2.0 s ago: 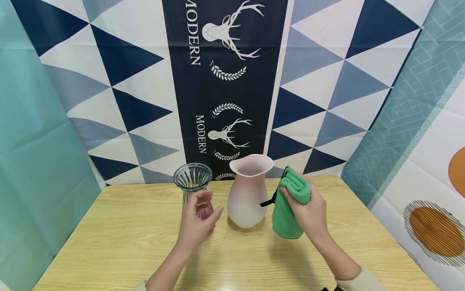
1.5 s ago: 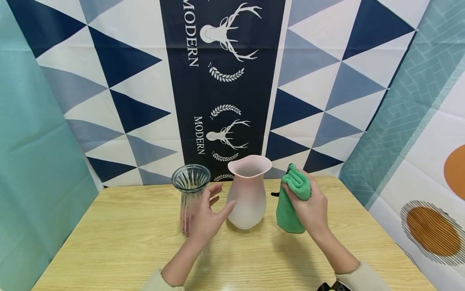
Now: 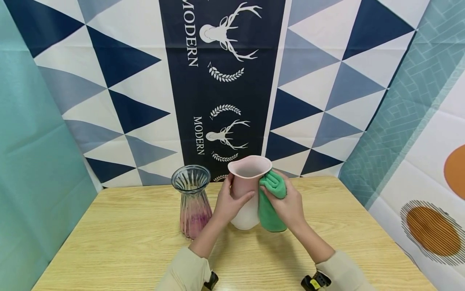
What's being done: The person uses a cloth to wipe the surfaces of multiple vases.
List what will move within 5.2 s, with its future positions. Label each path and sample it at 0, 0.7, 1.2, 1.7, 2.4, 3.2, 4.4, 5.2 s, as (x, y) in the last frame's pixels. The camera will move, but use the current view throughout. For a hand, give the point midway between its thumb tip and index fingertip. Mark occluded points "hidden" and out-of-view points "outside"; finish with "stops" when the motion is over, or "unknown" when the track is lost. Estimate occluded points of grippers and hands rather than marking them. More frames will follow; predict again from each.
green folded cloth: (272, 201) (272, 206) (272, 218) (274, 222) (276, 202) (273, 202) (277, 208) (274, 201)
right hand: (275, 180) (274, 188) (274, 198) (276, 202) (281, 182) (274, 182) (278, 190) (275, 182)

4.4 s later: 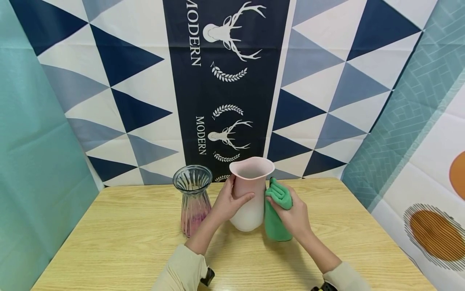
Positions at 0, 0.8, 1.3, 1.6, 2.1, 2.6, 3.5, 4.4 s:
green folded cloth: (278, 209) (276, 203) (275, 208) (277, 215) (281, 210) (280, 201) (276, 198) (276, 209)
right hand: (280, 191) (277, 183) (277, 190) (277, 197) (283, 193) (283, 182) (279, 178) (279, 193)

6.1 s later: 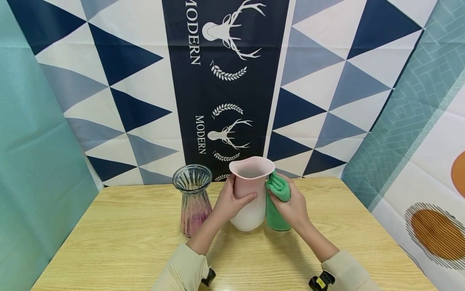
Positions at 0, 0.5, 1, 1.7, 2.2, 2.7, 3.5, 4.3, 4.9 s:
green folded cloth: (278, 202) (277, 206) (278, 214) (283, 211) (279, 201) (277, 200) (278, 206) (280, 220) (282, 209)
right hand: (280, 183) (280, 189) (279, 197) (285, 195) (282, 185) (280, 182) (280, 189) (280, 204) (284, 192)

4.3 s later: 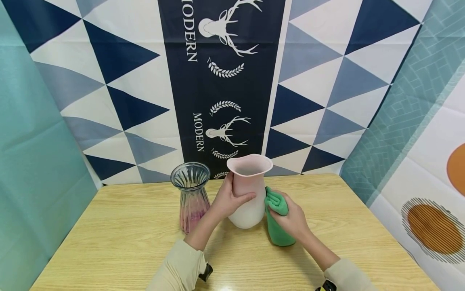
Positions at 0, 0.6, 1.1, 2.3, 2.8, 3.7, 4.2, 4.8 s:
green folded cloth: (278, 217) (280, 205) (278, 195) (276, 206) (277, 216) (277, 195) stops
right hand: (278, 200) (282, 189) (280, 177) (278, 189) (278, 199) (281, 175) (279, 173) (277, 178)

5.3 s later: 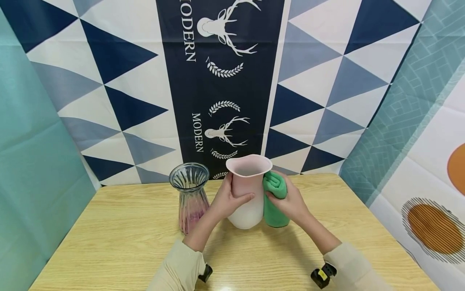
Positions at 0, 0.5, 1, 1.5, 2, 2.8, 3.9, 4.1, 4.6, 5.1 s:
green folded cloth: (275, 199) (277, 211) (279, 212) (278, 196) (275, 192) (275, 197) (278, 213) (279, 211) (278, 195) (276, 195)
right hand: (277, 183) (278, 196) (281, 195) (283, 178) (279, 173) (277, 181) (278, 197) (279, 194) (281, 176) (277, 176)

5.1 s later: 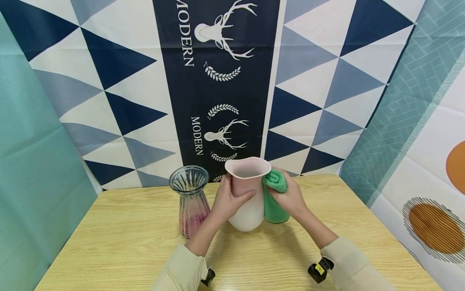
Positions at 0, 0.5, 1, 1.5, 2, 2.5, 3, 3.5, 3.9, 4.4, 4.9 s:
green folded cloth: (275, 196) (275, 202) (277, 213) (278, 214) (278, 197) (275, 195) (276, 202) (277, 209) (277, 213) (277, 197) (275, 194)
right hand: (276, 178) (276, 184) (278, 196) (279, 197) (280, 179) (276, 177) (276, 185) (277, 193) (278, 195) (280, 179) (277, 175)

